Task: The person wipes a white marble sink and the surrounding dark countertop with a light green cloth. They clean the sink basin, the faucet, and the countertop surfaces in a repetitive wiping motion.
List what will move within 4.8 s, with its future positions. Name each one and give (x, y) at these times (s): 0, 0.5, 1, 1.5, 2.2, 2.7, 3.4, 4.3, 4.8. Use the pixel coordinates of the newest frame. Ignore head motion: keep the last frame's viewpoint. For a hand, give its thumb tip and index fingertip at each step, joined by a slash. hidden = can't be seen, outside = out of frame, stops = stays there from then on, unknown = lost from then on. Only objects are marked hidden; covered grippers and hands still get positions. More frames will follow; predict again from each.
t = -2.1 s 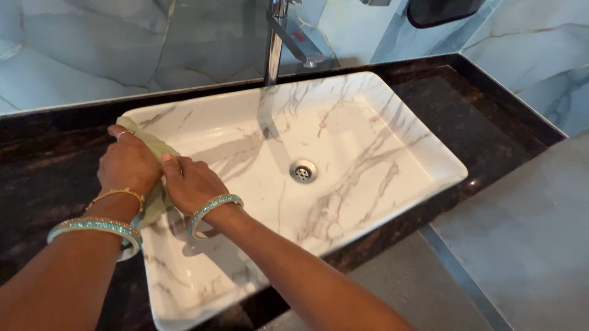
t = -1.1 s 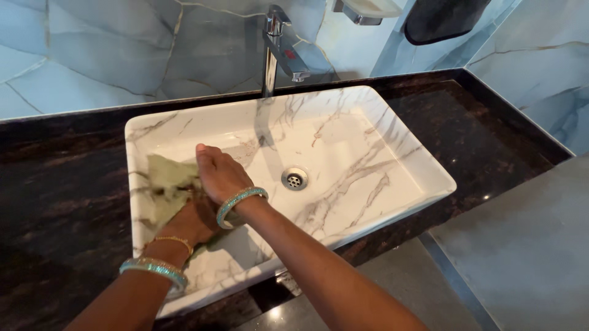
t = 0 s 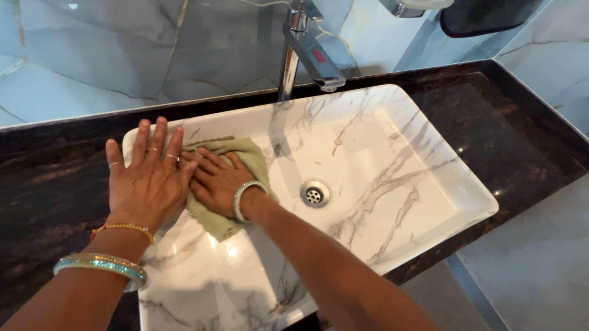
light green cloth: (230, 182) (291, 169) (243, 203) (303, 167) (371, 141) (394, 175) (367, 225) (331, 218) (343, 220)
left hand: (191, 164)/(178, 128) (192, 171)/(189, 131) (219, 172)/(217, 133) (279, 144)/(284, 109) (320, 172)/(323, 134) (328, 204)/(313, 148) (260, 241)/(268, 163) (243, 243)/(244, 174) (247, 244)/(247, 175)
right hand: (192, 189)/(185, 160) (261, 159)/(279, 141) (194, 227)/(195, 197) (280, 167)/(278, 149) (360, 135)/(365, 118) (376, 162)/(397, 149) (328, 215)/(363, 209) (316, 234)/(310, 208) (308, 214)/(312, 200)

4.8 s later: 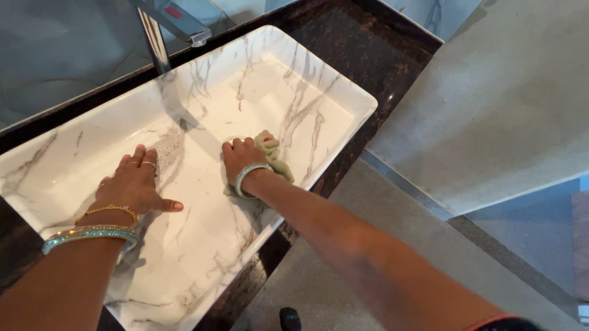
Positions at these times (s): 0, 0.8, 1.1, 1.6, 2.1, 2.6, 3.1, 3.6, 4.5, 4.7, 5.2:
light green cloth: (262, 158) (258, 195) (224, 240) (155, 212) (192, 153) (117, 178) (67, 153) (148, 119) (138, 115) (158, 107) (201, 112)
left hand: (181, 212)/(152, 152) (177, 206)/(147, 159) (137, 208)/(134, 164) (93, 195)/(76, 166) (94, 191)/(50, 164) (71, 180)/(13, 162) (68, 188)/(11, 163) (79, 203)/(11, 162) (66, 203)/(13, 148) (63, 207)/(24, 152) (64, 214)/(18, 159)
right hand: (229, 165)/(228, 152) (270, 194)/(254, 196) (236, 229)/(217, 244) (127, 243)/(107, 214) (165, 157)/(170, 125) (78, 188)/(65, 161) (24, 157)/(28, 132) (121, 132)/(120, 104) (116, 131)/(102, 108) (151, 103)/(111, 91) (218, 82)/(223, 76)

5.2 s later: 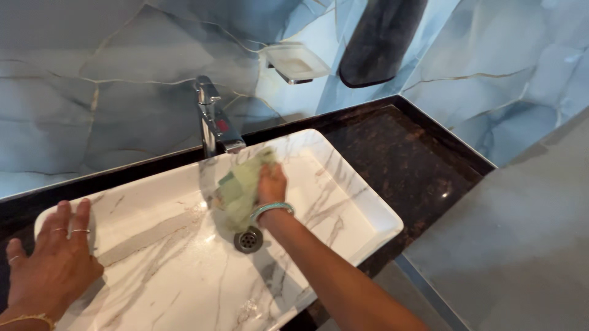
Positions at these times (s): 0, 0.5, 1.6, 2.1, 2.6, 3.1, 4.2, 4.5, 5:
light green cloth: (241, 188) (221, 114) (221, 121) (221, 115) (246, 112) (229, 155) (228, 156) (221, 93) (234, 189)
left hand: (89, 260)/(80, 202) (183, 155)/(172, 132) (203, 82)/(214, 78) (205, 87)/(215, 80) (213, 109)/(201, 86) (210, 111)/(204, 94) (215, 118)/(206, 98) (215, 112)/(208, 101) (222, 108)/(215, 101)
right hand: (263, 166)/(270, 161) (220, 133)/(234, 105) (211, 155)/(224, 119) (212, 127)/(235, 109) (244, 74)/(264, 52) (197, 84)/(222, 77) (200, 89)/(215, 85) (218, 104)/(237, 104) (220, 124)/(222, 120)

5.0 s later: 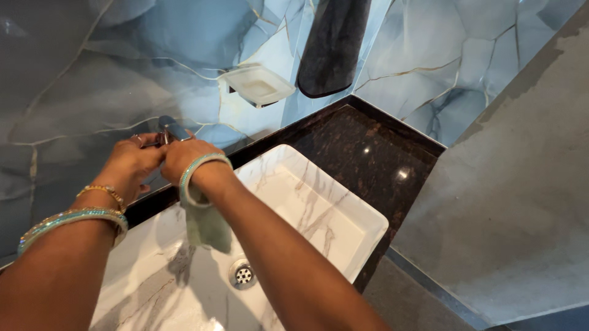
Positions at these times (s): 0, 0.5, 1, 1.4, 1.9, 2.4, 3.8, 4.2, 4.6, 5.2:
light green cloth: (206, 225) (200, 172) (176, 171) (158, 200) (162, 130) (159, 170) (168, 179) (166, 149) (170, 172) (166, 143)
left hand: (173, 148)/(165, 142) (167, 152)/(155, 158) (178, 202)/(196, 200) (133, 200)/(133, 191) (138, 121)/(152, 115) (163, 162)/(173, 163) (164, 163)/(172, 162) (196, 148)/(167, 131) (198, 176)/(187, 168) (191, 136)/(166, 134)
right hand: (174, 165)/(176, 160) (181, 180)/(213, 178) (191, 188)/(187, 168) (179, 167)/(191, 165) (196, 129)/(206, 128) (196, 131)/(201, 138) (188, 131)/(199, 155) (188, 131)/(203, 147) (187, 134)/(202, 152) (187, 134)/(204, 147)

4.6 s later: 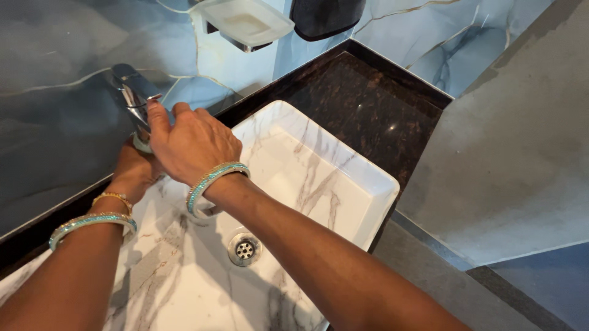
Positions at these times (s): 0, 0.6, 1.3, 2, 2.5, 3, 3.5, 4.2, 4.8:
light green cloth: (142, 143) (128, 109) (147, 149) (105, 46) (124, 158) (47, 184) (7, 254) (41, 252) outside
left hand: (178, 149)/(163, 137) (162, 100)/(127, 97) (172, 158)/(147, 144) (87, 46)/(91, 31) (117, 162)/(112, 135) (11, 135)/(40, 139) (10, 196)/(26, 205) (1, 265)/outside outside
right hand: (152, 101)/(177, 123) (153, 100)/(180, 116) (149, 99)/(177, 124) (144, 102)/(177, 122) (147, 96)/(170, 108) (81, 263)/(105, 204) (93, 216)/(98, 204) (123, 173)/(134, 167) outside/(29, 110)

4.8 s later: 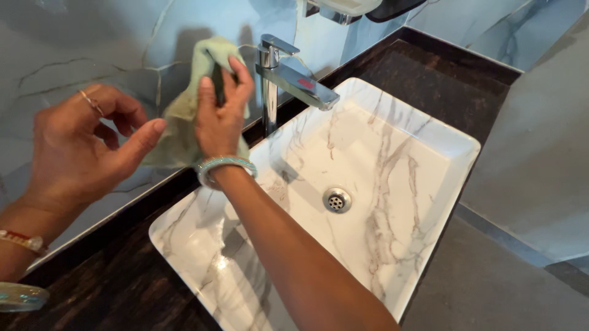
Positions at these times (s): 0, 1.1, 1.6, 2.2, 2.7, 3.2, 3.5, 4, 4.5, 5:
light green cloth: (198, 106) (198, 88) (144, 56) (206, 114) (204, 134) (212, 135) (145, 186) (176, 102) (114, 226) (156, 302)
left hand: (161, 129)/(139, 126) (74, 119)/(84, 83) (112, 135)/(97, 84) (81, 130)/(91, 94) (108, 125)/(119, 96) (108, 123)/(121, 99) (94, 124)/(121, 98) (109, 156)/(99, 103) (17, 303)/outside outside
right hand: (206, 80)/(234, 57) (221, 49)/(253, 41) (89, 54)/(116, 26) (230, 88)/(247, 89) (226, 105)/(248, 109) (215, 99)/(252, 108) (141, 152)/(187, 157) (151, 86)/(196, 76) (107, 235)/(126, 187) (96, 308)/(115, 259)

